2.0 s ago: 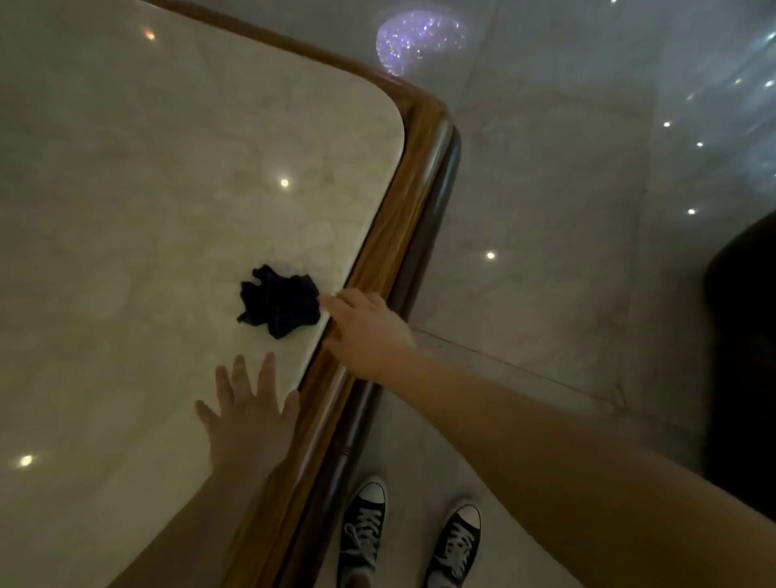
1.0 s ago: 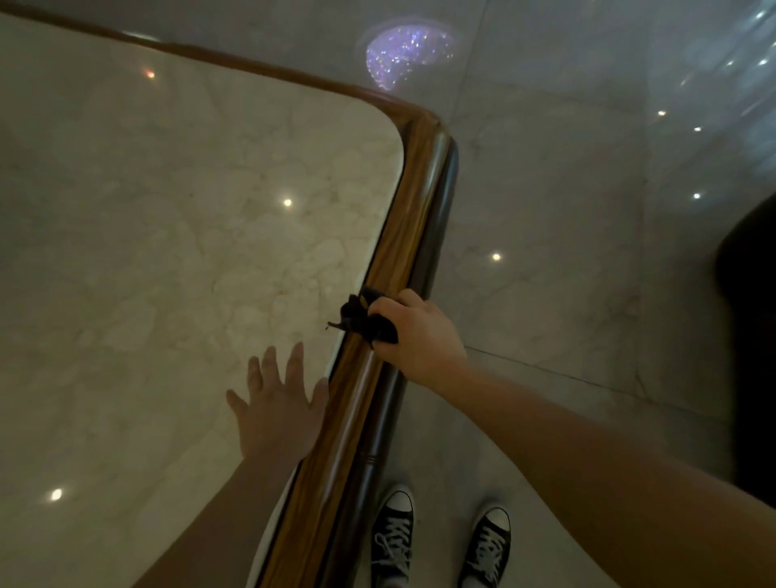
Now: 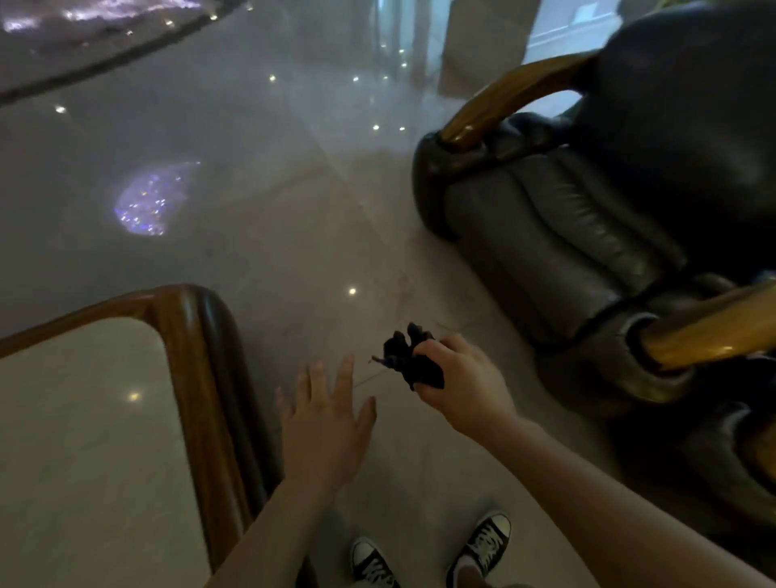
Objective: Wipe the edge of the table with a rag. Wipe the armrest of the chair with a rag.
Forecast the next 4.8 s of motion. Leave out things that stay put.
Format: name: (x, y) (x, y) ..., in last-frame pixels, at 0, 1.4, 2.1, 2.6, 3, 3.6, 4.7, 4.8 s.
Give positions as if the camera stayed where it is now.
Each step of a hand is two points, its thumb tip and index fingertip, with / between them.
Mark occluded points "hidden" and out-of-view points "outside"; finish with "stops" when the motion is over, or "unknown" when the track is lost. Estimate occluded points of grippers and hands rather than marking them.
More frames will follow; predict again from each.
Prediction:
dark rag: (411, 356) outside outside outside outside outside outside outside
left hand: (373, 397)/(345, 356) outside outside outside stops
right hand: (412, 384)/(412, 355) outside outside outside outside outside outside outside

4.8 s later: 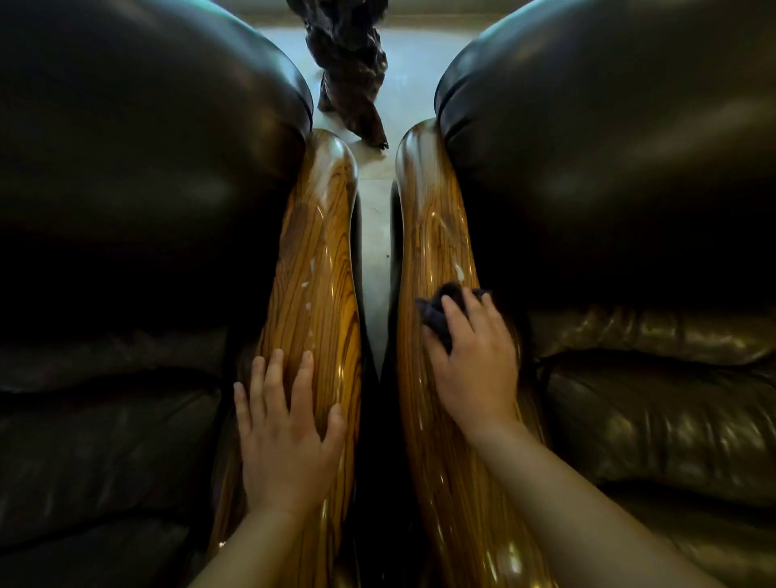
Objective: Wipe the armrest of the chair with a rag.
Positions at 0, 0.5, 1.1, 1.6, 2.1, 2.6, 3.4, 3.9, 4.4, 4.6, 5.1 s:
dark rag: (447, 313) (436, 320) (454, 303) (434, 276) (424, 314) (442, 290) (416, 251) (420, 293) (421, 284) (426, 264) (427, 298)
left hand: (335, 408)/(304, 358) (325, 381)/(305, 354) (325, 377)/(308, 339) stops
right hand: (433, 334)/(450, 300) (421, 351)/(437, 306) (443, 321)/(461, 288) (421, 297)/(432, 264) (418, 343)/(418, 298) (436, 315)/(438, 275) (403, 273)/(402, 243) (410, 325)/(404, 294) (407, 311)/(405, 279) (412, 287)/(416, 252) (414, 335)/(412, 290)

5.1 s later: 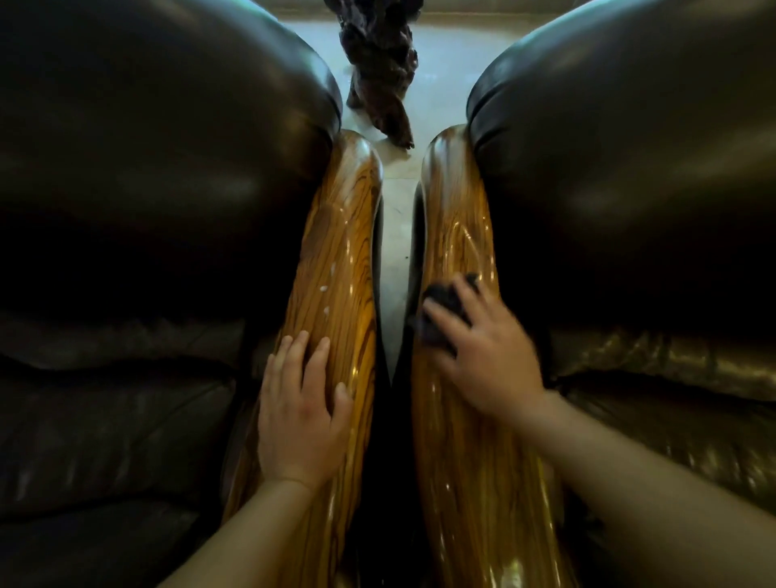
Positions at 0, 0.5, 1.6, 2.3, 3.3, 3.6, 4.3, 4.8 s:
dark rag: (445, 312) (445, 411) (330, 322) (332, 318) (295, 276) (340, 214) (306, 279) (289, 338)
left hand: (339, 386)/(324, 342) (328, 391)/(308, 343) (308, 416)/(297, 372) (309, 418)/(299, 373) (312, 421)/(301, 373) (313, 419)/(302, 368) (309, 412)/(300, 369) (317, 534)/(298, 465)
right hand: (430, 348)/(430, 302) (447, 454)/(431, 405) (316, 351)/(316, 315) (324, 348)/(320, 312) (287, 291)/(285, 269) (321, 225)/(349, 202) (303, 296)/(298, 270) (280, 364)/(282, 330)

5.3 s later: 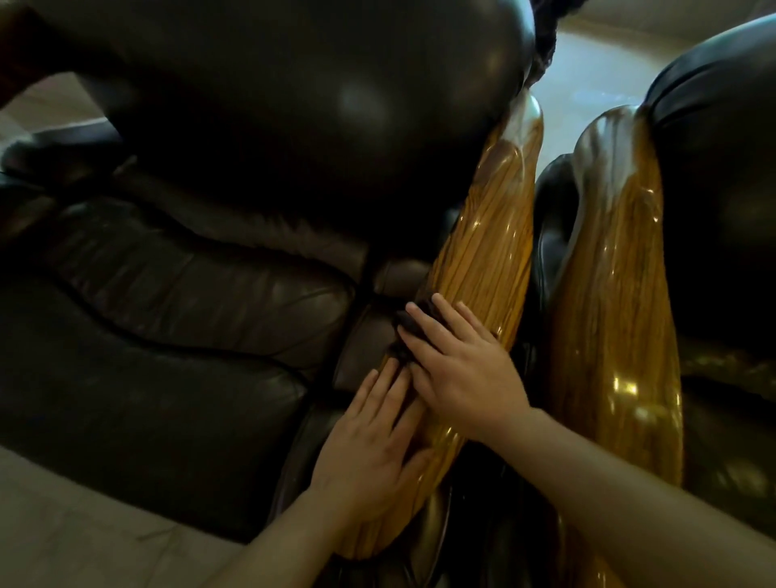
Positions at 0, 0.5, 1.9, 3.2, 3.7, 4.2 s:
dark rag: (418, 323) (428, 329) (418, 339) outside hidden hidden
left hand: (428, 443)/(420, 378) (420, 458)/(419, 388) (402, 500)/(398, 444) outside unknown
right hand: (409, 359)/(404, 327) (426, 361)/(423, 328) (414, 374)/(407, 336) outside unknown

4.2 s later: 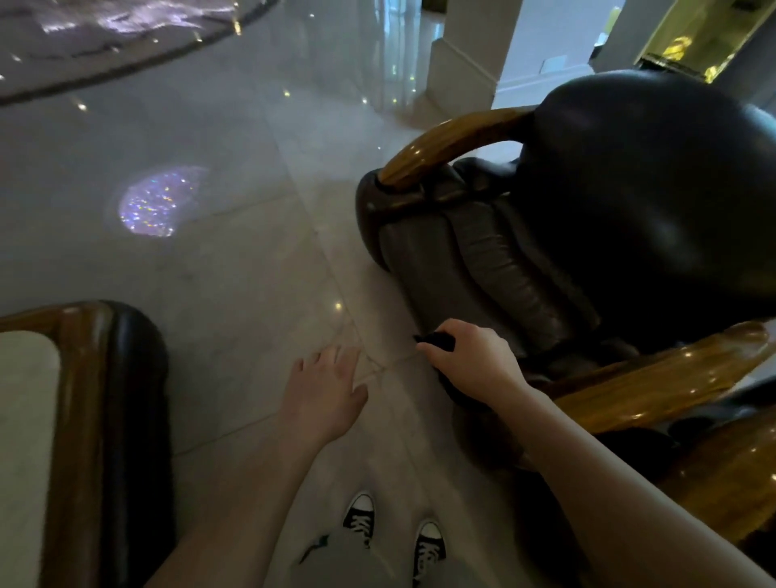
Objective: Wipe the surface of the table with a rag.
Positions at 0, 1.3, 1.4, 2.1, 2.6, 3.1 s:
dark rag: (443, 352) (64, 533) (43, 535) outside outside outside
left hand: (365, 381)/(356, 346) outside outside outside outside outside
right hand: (419, 340)/(432, 341) (3, 544)/(47, 524) outside/(24, 530) outside outside outside

